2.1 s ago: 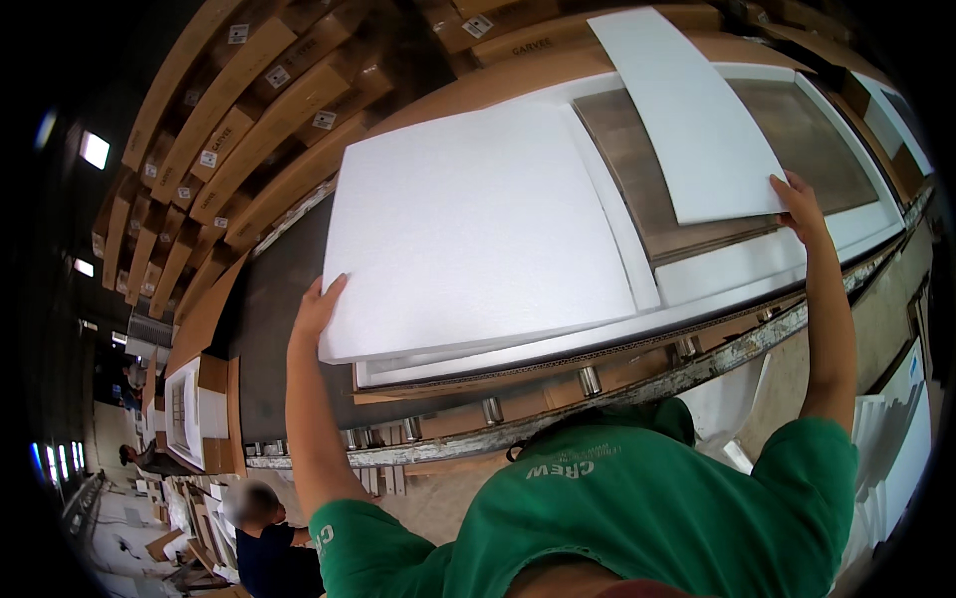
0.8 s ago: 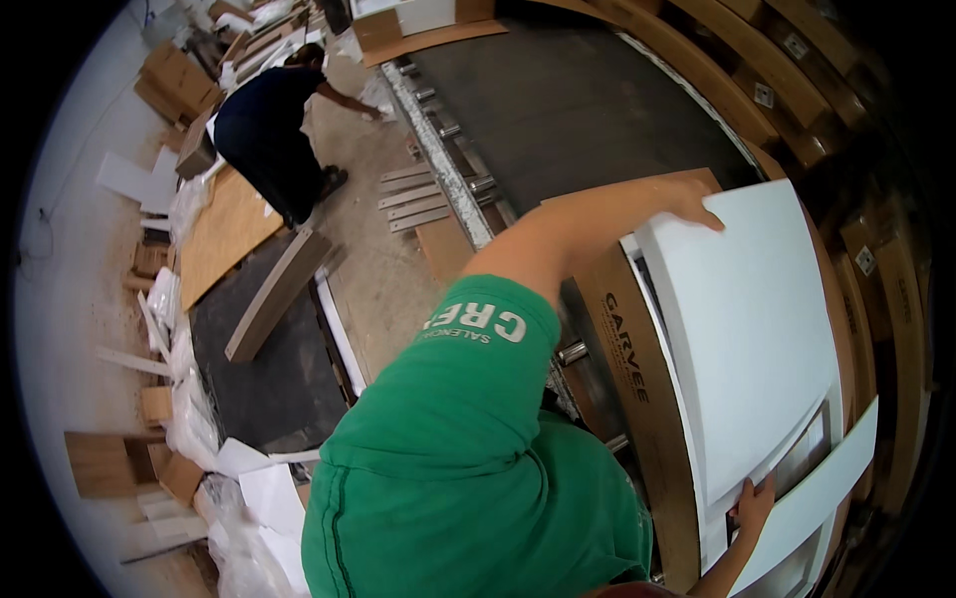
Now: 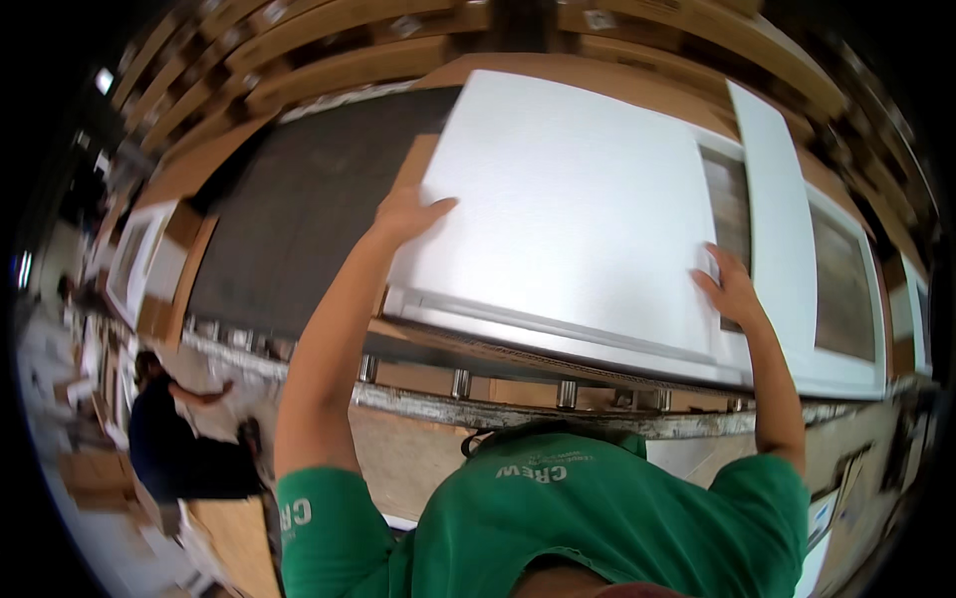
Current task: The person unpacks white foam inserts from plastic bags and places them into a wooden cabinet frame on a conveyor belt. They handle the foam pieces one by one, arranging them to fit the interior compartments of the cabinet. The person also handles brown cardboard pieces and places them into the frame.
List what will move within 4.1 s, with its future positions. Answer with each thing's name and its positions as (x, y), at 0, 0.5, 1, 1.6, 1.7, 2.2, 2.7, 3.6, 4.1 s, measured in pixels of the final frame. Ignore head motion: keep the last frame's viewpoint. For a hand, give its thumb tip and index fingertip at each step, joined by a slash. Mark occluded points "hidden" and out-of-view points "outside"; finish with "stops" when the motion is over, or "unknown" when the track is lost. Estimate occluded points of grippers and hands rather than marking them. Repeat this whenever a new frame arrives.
large white foam sheet: (568, 209) (594, 221) (514, 141) (521, 180) (533, 181) (629, 182) (643, 192) (658, 194) (643, 218)
thin white foam strip: hidden hidden (737, 226) (739, 244) (735, 250) (768, 232) (758, 336) (779, 256) (782, 251)
left hand: (455, 204)/(427, 196) (468, 198)/(454, 197) (351, 177)/(358, 180) (500, 235)/(471, 230) (539, 256)/(509, 250) (500, 202)/(468, 166) (527, 202)/(501, 202) (532, 189)/(494, 144) (517, 232)/(483, 192)
right hand: (702, 276)/(713, 251) (714, 291)/(721, 273) (717, 306)/(726, 283) (745, 291)/(741, 272) (746, 289)/(743, 265) (758, 288)/(757, 262) (756, 304)/(762, 275) (760, 308)/(770, 288) (762, 305)/(771, 290)

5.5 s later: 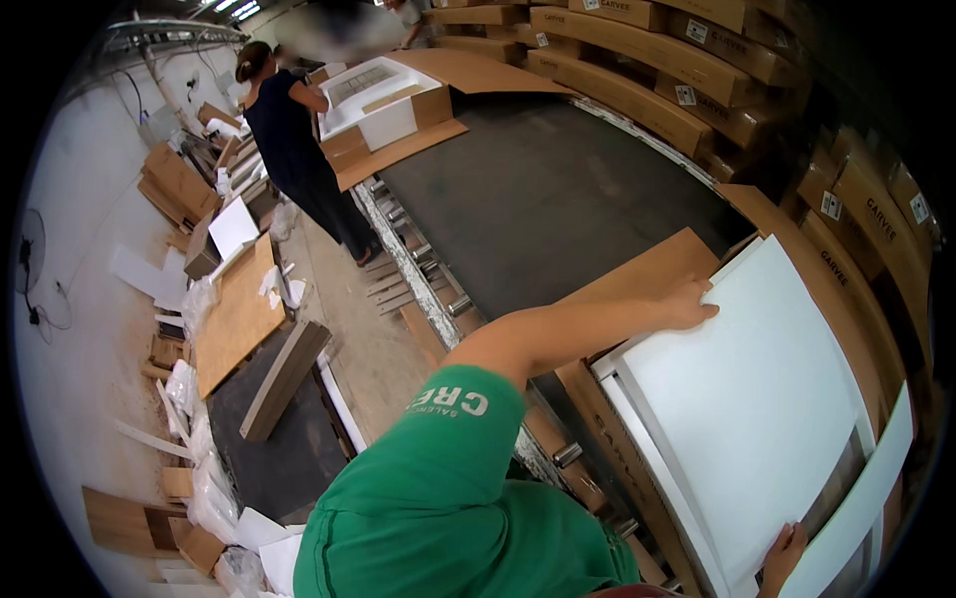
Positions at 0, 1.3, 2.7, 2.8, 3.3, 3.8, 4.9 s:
large white foam sheet: (747, 404) (767, 456) (783, 545) (778, 564) (780, 502) (815, 496) (810, 495)
thin white foam strip: hidden hidden (831, 494) (833, 496) (843, 479) (831, 515) hidden
left hand: (720, 312)/(711, 291) (726, 334)/(712, 326) (748, 570)/(735, 564) (758, 572)/(740, 573) (749, 387)/(732, 341) (776, 389)/(761, 331) (778, 431)/(791, 390)
right hand: (791, 529)/(798, 528) (788, 535)/(793, 538) (796, 540)/(811, 531) (797, 542)/(812, 533) (802, 538)/(806, 530) (797, 555)/(812, 540) (791, 570)/(811, 560)

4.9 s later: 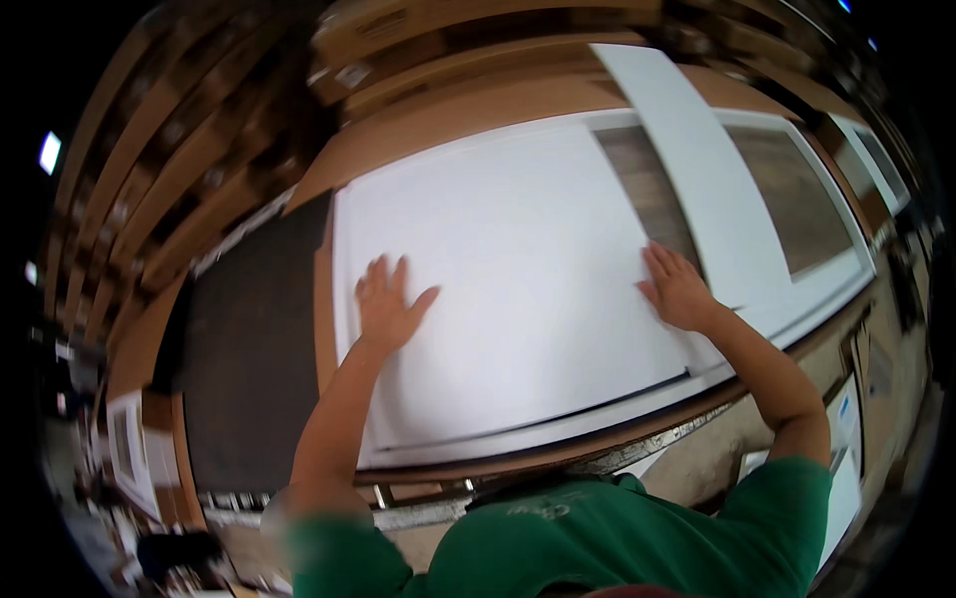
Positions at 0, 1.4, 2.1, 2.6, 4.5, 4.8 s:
large white foam sheet: (508, 284) (573, 264) stops
narrow white foam sheet: (705, 172) (707, 176) (770, 210) (723, 154) (776, 142) (776, 142)
left hand: (431, 292)/(400, 260) (464, 266)/(438, 233) (476, 260)/(450, 228) unknown
right hand: (646, 288)/(652, 252) (714, 202)/(738, 175) (784, 247)/(779, 256) (710, 181)/(706, 190) (758, 504)/(757, 503) (796, 483)/(794, 486)

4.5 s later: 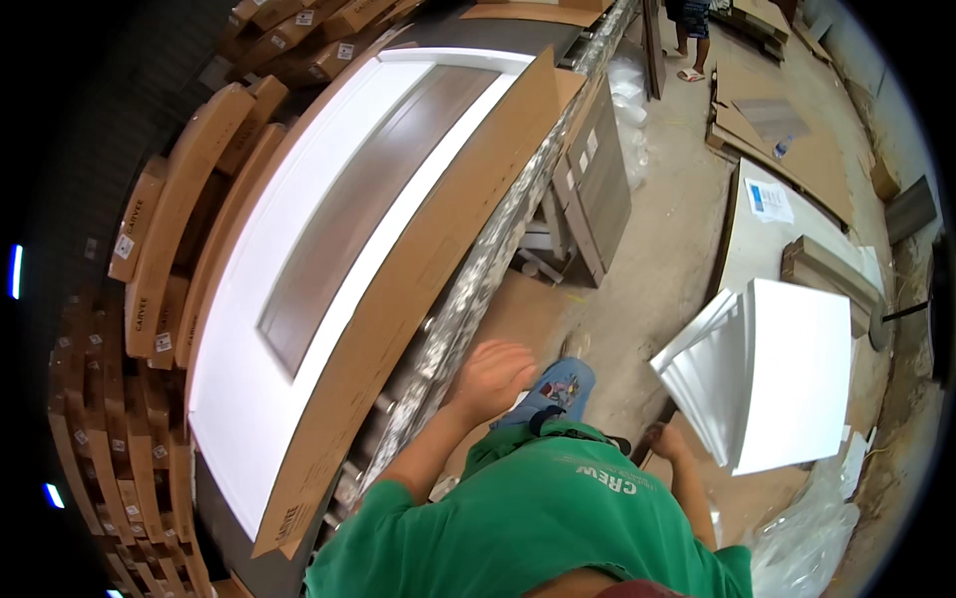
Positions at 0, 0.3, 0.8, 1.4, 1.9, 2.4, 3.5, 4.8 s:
bundle of wooden planks: (834, 269) (834, 269) (834, 269) (834, 269) (831, 263) (834, 268) (827, 190) (406, 109)
left hand: (530, 368)/(528, 360) (639, 267)/(642, 258) (705, 184)/(705, 179) (754, 168)/(752, 169) (747, 161)/(746, 162) (749, 163)/(747, 166) (832, 201)/(823, 211) (399, 140)/(393, 162)
right hand: (651, 434)/(653, 430) (702, 373)/(705, 374) (783, 250)/(779, 257) (812, 236)/(813, 267) (808, 242)/(820, 270) (802, 248)/(817, 274) (735, 115)/(761, 134) (514, 35)/(470, 35)

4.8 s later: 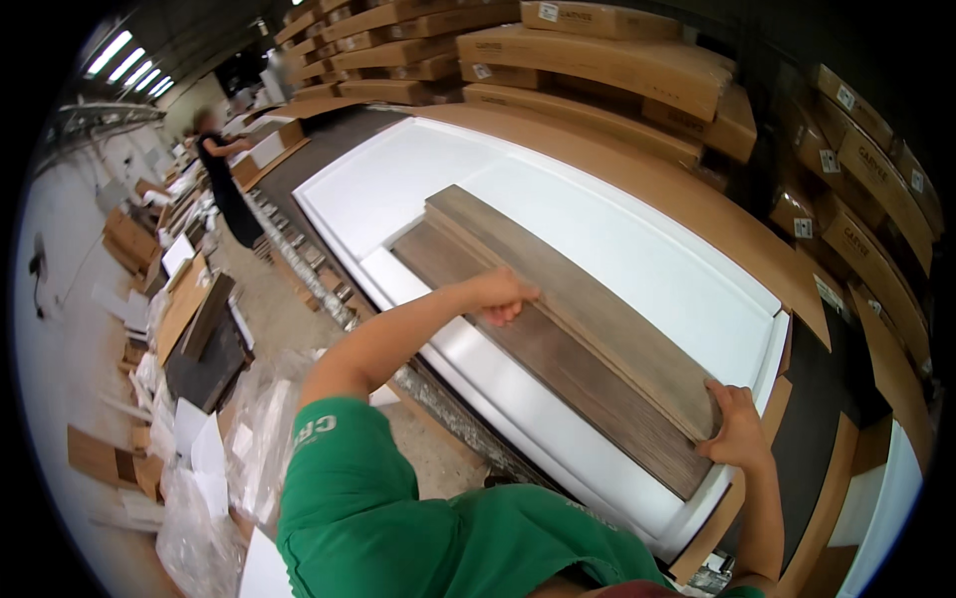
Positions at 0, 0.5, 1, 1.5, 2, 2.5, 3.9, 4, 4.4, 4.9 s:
bundle of wooden planks: (575, 299) (575, 299) (552, 318) (572, 323) (564, 347) (758, 500) stops
left hand: (535, 294)/(526, 290) (508, 284)/(550, 254) (478, 331)/(518, 302) (499, 322)/(542, 291) (478, 381)/(520, 341) (488, 356)/(522, 307) outside outside outside outside
right hand: (706, 453)/(717, 385) (694, 449)/(710, 373) (684, 482)/(697, 409) (683, 486)/(707, 421) (655, 531)/(685, 476) (657, 508)/(691, 470) outside outside outside outside

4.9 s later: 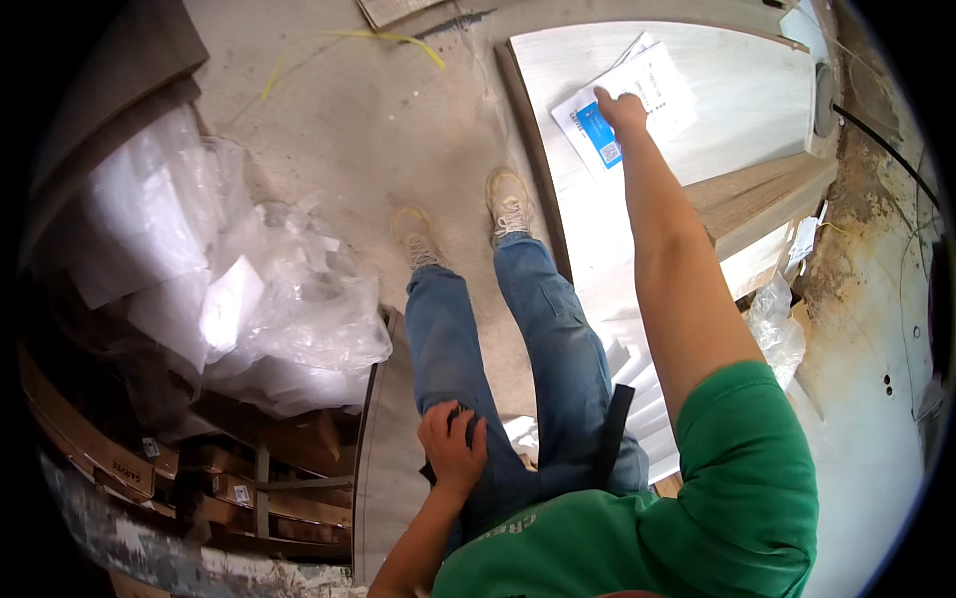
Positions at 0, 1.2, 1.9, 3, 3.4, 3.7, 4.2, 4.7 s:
white and blue instruction booklet: (627, 105) (635, 118) (549, 169) (329, 561) (347, 578) stops
dark wooden panel with stickers: (388, 463) (388, 463) (388, 463) (388, 463) (388, 463) (388, 463) (406, 479) (414, 488)
left hand: (478, 423)/(468, 415) (476, 423)/(465, 417) (623, 350)/(574, 296) outside (344, 587)/(337, 573) (388, 533)/(399, 520) (383, 545)/(401, 526) (385, 552)/(397, 532)
right hand: (596, 93)/(618, 110) (600, 107)/(608, 115) (624, 326)/(627, 287) (341, 531)/(313, 512) (353, 466)/(331, 429) (435, 277)/(428, 247) (202, 265)/(211, 231) (263, 334)/(261, 296)

